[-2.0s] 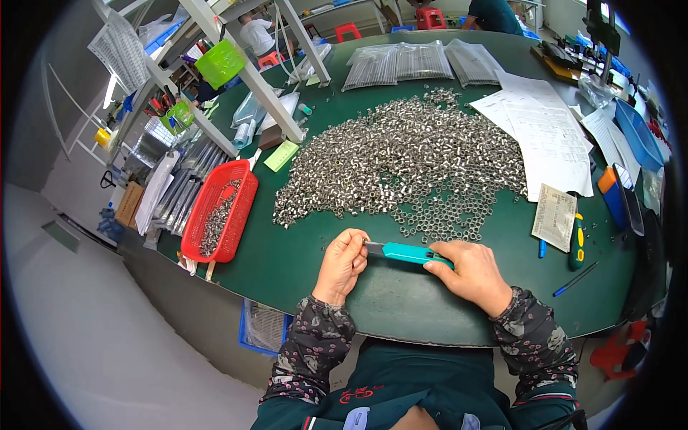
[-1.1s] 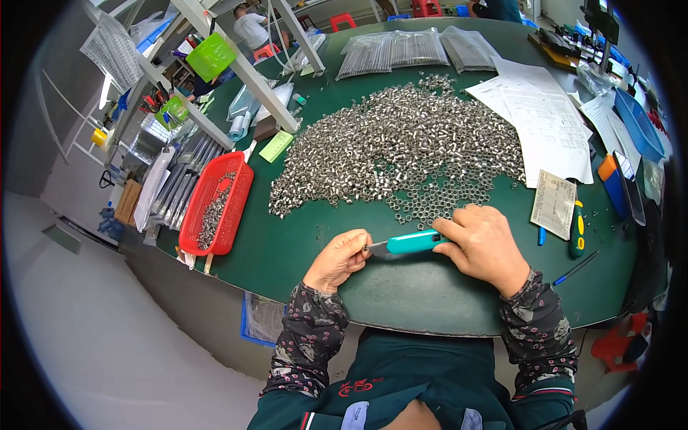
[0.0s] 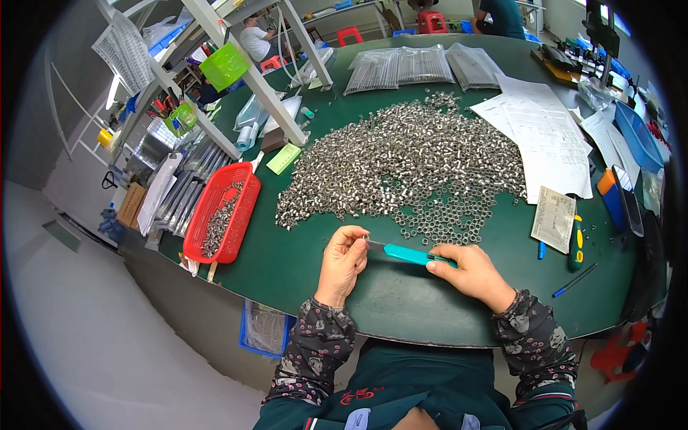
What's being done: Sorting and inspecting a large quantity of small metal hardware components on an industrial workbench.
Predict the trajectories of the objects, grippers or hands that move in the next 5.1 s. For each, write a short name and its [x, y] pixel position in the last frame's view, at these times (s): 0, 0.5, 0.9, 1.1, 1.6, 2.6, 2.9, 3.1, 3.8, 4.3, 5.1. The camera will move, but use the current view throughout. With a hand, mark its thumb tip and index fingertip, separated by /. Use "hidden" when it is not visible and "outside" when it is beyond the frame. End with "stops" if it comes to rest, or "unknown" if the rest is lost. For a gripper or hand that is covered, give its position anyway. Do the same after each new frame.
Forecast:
teal utility knife: [413, 256] [415, 255] [416, 245] [419, 250] [414, 253] [411, 256] [412, 253] [418, 242] [415, 241] [410, 253] [413, 257]
right hand: [429, 268]/[431, 260] [431, 265]/[435, 254] [438, 260]/[442, 241] [440, 263]/[445, 247] [431, 267]/[437, 253] [427, 268]/[433, 262] [427, 267]/[436, 260] [432, 259]/[442, 249] [429, 264]/[441, 249] [427, 267]/[434, 259] [430, 268]/[436, 259]

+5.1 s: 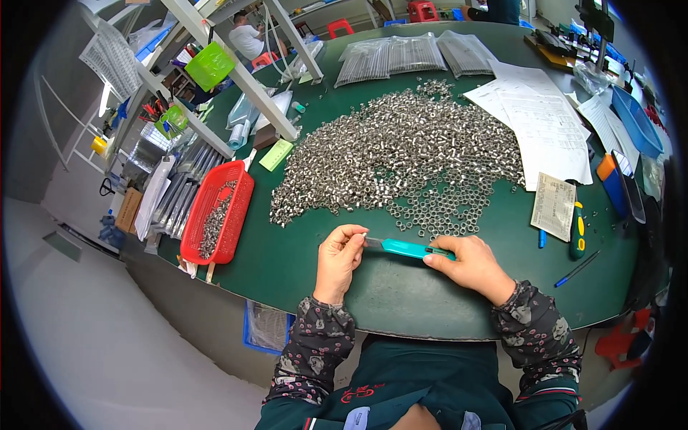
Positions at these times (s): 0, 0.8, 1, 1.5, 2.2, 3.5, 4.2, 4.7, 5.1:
teal utility knife: [410, 249] [410, 248] [411, 234] [406, 250] [432, 205] [408, 249] [410, 240] [408, 240] [405, 250]
right hand: [427, 260]/[433, 251] [429, 260]/[439, 252] [426, 254]/[438, 242] [423, 261]/[433, 258] [445, 225]/[455, 216] [424, 261]/[433, 252] [425, 260]/[436, 244] [424, 258]/[436, 243] [423, 264]/[434, 254]

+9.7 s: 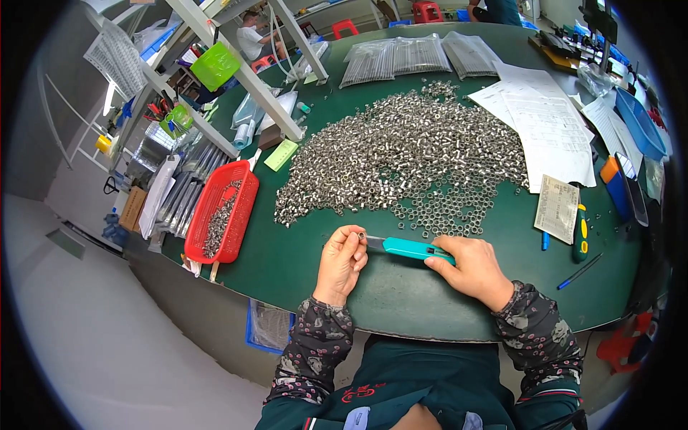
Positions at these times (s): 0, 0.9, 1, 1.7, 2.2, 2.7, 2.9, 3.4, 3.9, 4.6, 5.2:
small metal ring: [362, 235] [365, 244] [365, 244] [364, 245] [359, 246] [358, 249] [359, 255] [362, 256] [369, 262] [361, 250] [363, 247]
left hand: [352, 232]/[359, 230] [356, 233]/[365, 237] [356, 233]/[365, 237] [356, 232]/[365, 242] [348, 230]/[361, 249] [345, 228]/[358, 248] [351, 229]/[359, 255] [362, 232]/[359, 260] [374, 240]/[364, 260] [355, 232]/[364, 244] [354, 239]/[360, 240]

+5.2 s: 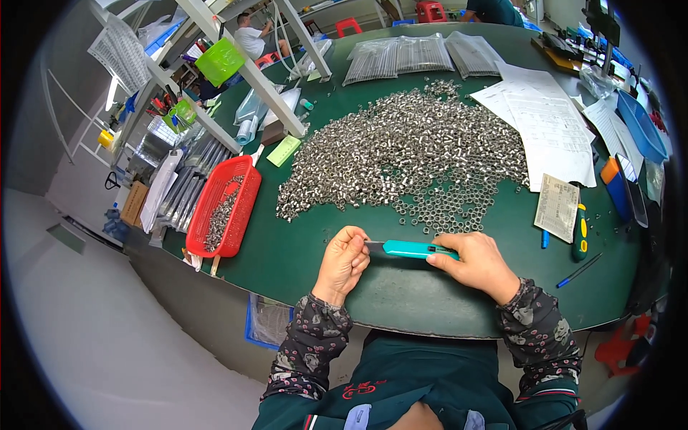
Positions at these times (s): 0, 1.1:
teal utility knife: [412, 249] [438, 208]
left hand: [356, 234]/[362, 236] [399, 228]/[391, 221]
right hand: [430, 260]/[437, 251] [456, 227]/[466, 211]

